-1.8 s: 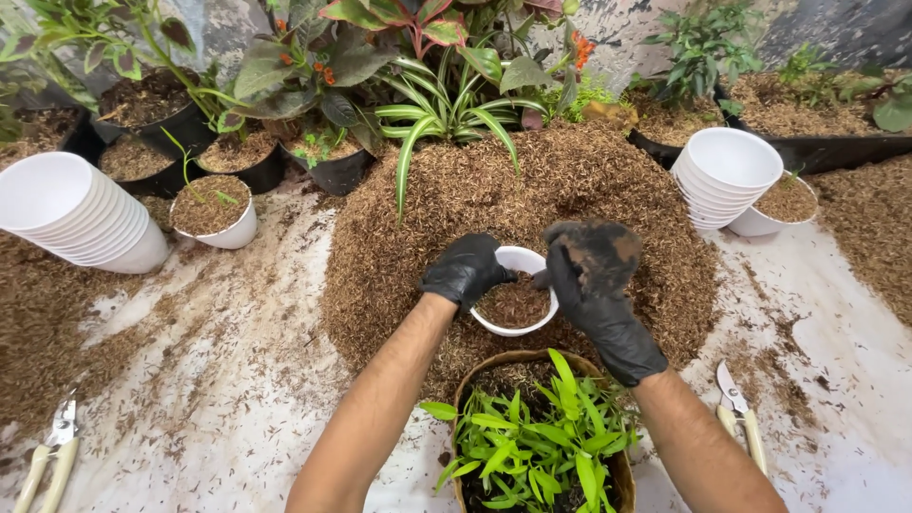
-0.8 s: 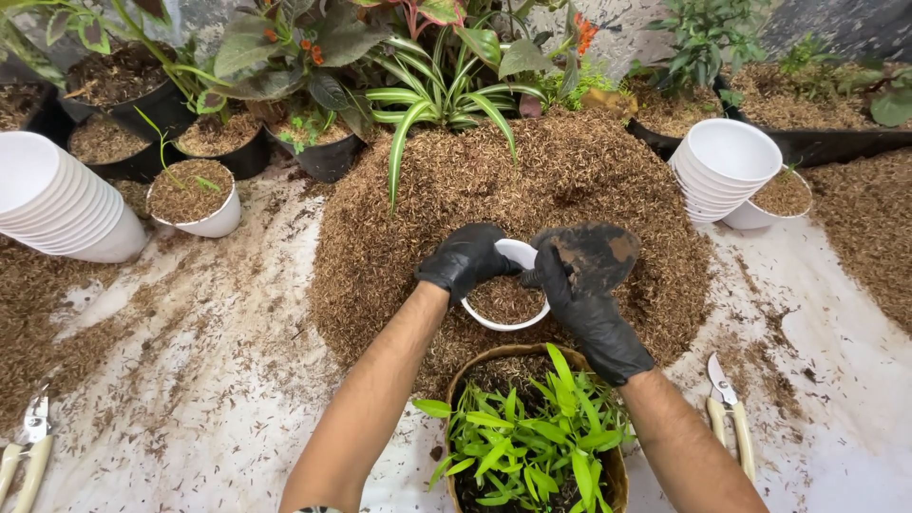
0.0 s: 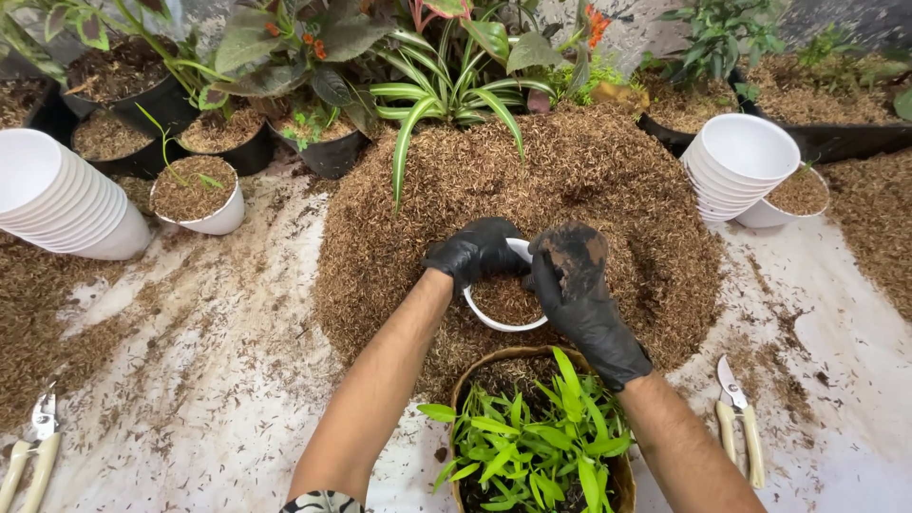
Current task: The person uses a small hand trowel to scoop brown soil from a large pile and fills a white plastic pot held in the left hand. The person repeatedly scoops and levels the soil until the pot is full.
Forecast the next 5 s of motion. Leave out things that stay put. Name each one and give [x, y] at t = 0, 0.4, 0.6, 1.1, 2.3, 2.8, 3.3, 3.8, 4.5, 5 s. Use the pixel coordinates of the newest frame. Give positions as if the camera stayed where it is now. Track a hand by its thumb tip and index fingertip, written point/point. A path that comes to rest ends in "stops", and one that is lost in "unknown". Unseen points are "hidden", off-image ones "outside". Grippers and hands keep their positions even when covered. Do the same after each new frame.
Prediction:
black hand trowel: [569, 262] [600, 251] [579, 253] [572, 264] [583, 263] [572, 255] [582, 257] [576, 240] [577, 250] [567, 250]
left hand: [530, 265]/[524, 245] [508, 274]/[493, 255] [509, 273]/[494, 256] [526, 276]/[522, 251] [522, 277]/[504, 254] [504, 269]/[484, 258] [534, 270]/[523, 249] [499, 264]/[488, 254] [514, 272]/[497, 255] [500, 264]/[484, 250]
right hand: [520, 251]/[527, 252] [536, 238]/[544, 236] [525, 238]/[534, 235] [519, 251]/[531, 249] [534, 258]/[539, 242] [521, 252]/[522, 242] [544, 249]/[537, 236] [530, 240]/[536, 245] [538, 234]/[530, 224] [523, 229]/[527, 218]

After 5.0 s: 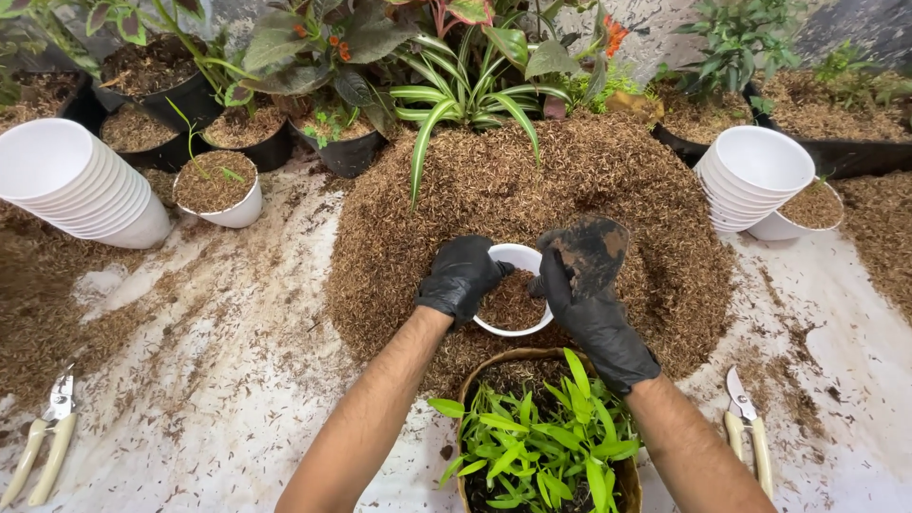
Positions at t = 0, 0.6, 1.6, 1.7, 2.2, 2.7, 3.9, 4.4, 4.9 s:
black hand trowel: [584, 261] [592, 252] [593, 261] [599, 250] [579, 277] [599, 256] [631, 258] [577, 298] [641, 255]
left hand: [513, 272]/[497, 257] [527, 279]/[510, 254] [528, 282]/[519, 261] [522, 277]/[514, 263] [521, 281]/[509, 264] [519, 276]/[508, 261] [516, 279]/[506, 262] [537, 295]/[537, 272] [524, 284]/[518, 262]
right hand: [540, 238]/[544, 227] [539, 247]/[543, 255] [540, 258]/[550, 261] [537, 241]/[542, 246] [533, 268]/[529, 263] [543, 251]/[536, 248] [548, 257]/[546, 254] [534, 272]/[526, 264] [582, 233]/[569, 230]

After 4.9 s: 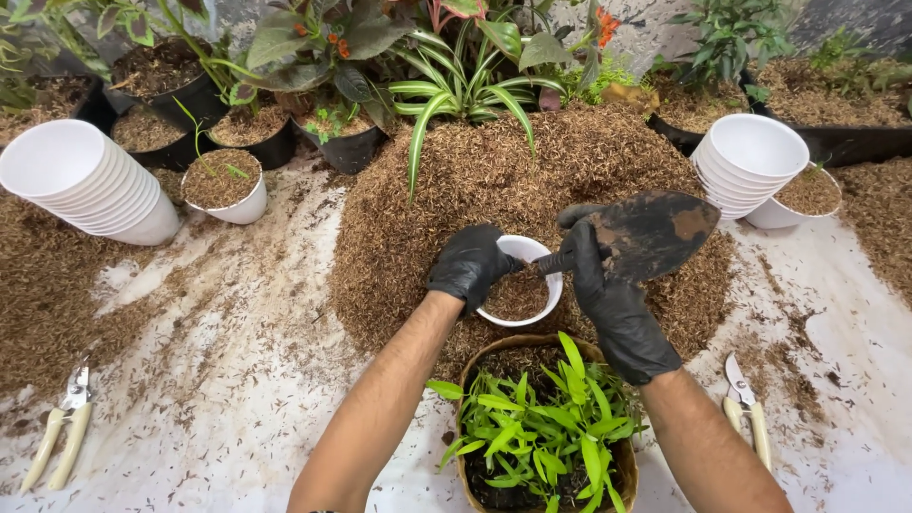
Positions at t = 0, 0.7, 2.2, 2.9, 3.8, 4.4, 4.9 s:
black hand trowel: [630, 244] [574, 271] [632, 258] [594, 278] [593, 283] [609, 274] [585, 299]
left hand: [520, 276]/[513, 256] [538, 283]/[539, 262] [529, 277]/[508, 249] [539, 283]/[534, 245] [542, 286]/[536, 246] [529, 275]/[512, 249] [545, 287]/[545, 258]
right hand: [571, 223]/[560, 221] [517, 259]/[524, 252] [536, 243]/[529, 250] [529, 255]/[526, 253] [535, 260]/[530, 258] [556, 251]/[548, 247] [555, 261]/[548, 260]

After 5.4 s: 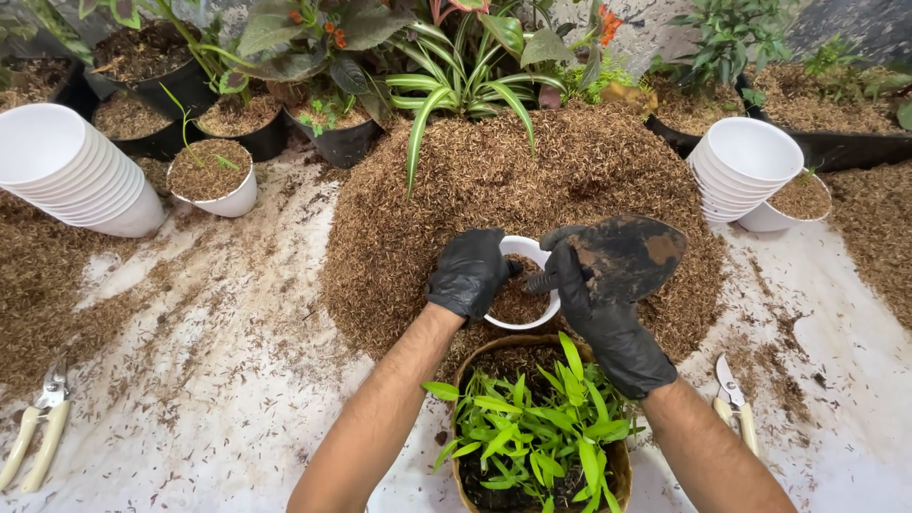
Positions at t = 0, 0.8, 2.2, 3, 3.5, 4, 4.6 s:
black hand trowel: [608, 265] [589, 254] [575, 243] [591, 233] [562, 243] [605, 224] [581, 244]
left hand: [529, 285]/[519, 260] [530, 270]/[522, 252] [516, 265]/[518, 250] [516, 261]/[521, 247] [510, 251]/[521, 242] [507, 261]/[520, 233] [517, 264]/[520, 241]
right hand: [553, 246]/[543, 246] [540, 242]/[528, 251] [524, 242]/[514, 227] [531, 245]/[528, 232] [515, 246]/[519, 226] [528, 226]/[537, 203] [527, 246]/[540, 228]

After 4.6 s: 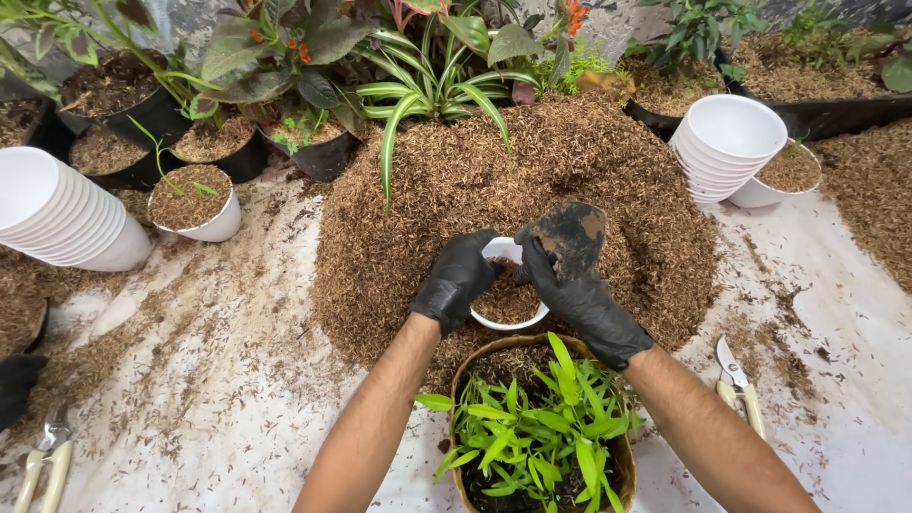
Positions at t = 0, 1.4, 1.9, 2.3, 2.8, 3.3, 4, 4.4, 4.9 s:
black hand trowel: [563, 247] [598, 239] [580, 264] [591, 244] [581, 265] [596, 237] [571, 257] [604, 249] [580, 258]
left hand: [504, 269]/[506, 245] [506, 277]/[498, 261] [520, 278]/[510, 258] [511, 277]/[499, 261] [511, 275]/[501, 264] [514, 278]/[505, 263] [532, 273]/[529, 256] [521, 278]/[501, 263] [519, 279]/[506, 259]
right hand: [507, 254]/[521, 233] [525, 249]/[520, 251] [520, 266]/[517, 267] [523, 242]/[520, 244] [515, 260]/[515, 261] [531, 238]/[529, 241] [526, 250]/[526, 253] [540, 238]/[540, 243] [531, 244]/[533, 248]

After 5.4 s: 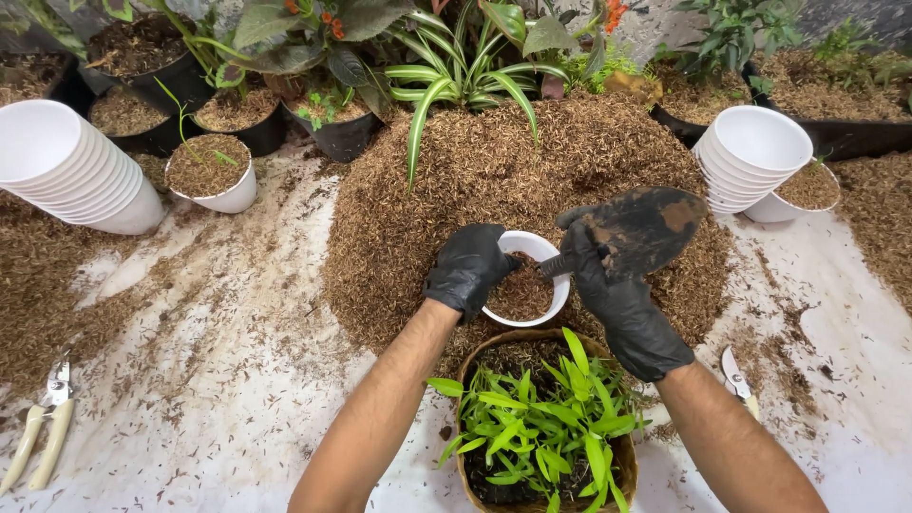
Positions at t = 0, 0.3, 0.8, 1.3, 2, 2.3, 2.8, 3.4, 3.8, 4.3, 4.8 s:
black hand trowel: [623, 242] [596, 257] [658, 233] [647, 279] [604, 285] [613, 288] [626, 304] [641, 300] [603, 291] [599, 290] [607, 293]
white plastic pot with soil: [524, 279] [522, 281] [515, 288] [510, 287] [509, 293] [504, 292] stops
left hand: [524, 269]/[513, 245] [521, 266]/[508, 242] [523, 255]/[509, 247] [513, 252]/[502, 249] [496, 243]/[506, 239] [494, 245]/[502, 234] [479, 248]/[504, 233] stops
right hand: [558, 220]/[558, 226] [549, 228]/[552, 234] [588, 208]/[591, 223] [645, 277]/[639, 282] [592, 266]/[588, 272] [607, 278]/[599, 283] [633, 307]/[616, 294] [647, 299]/[638, 304] [602, 285]/[595, 283] [589, 284]/[580, 286] [597, 274]/[588, 280]

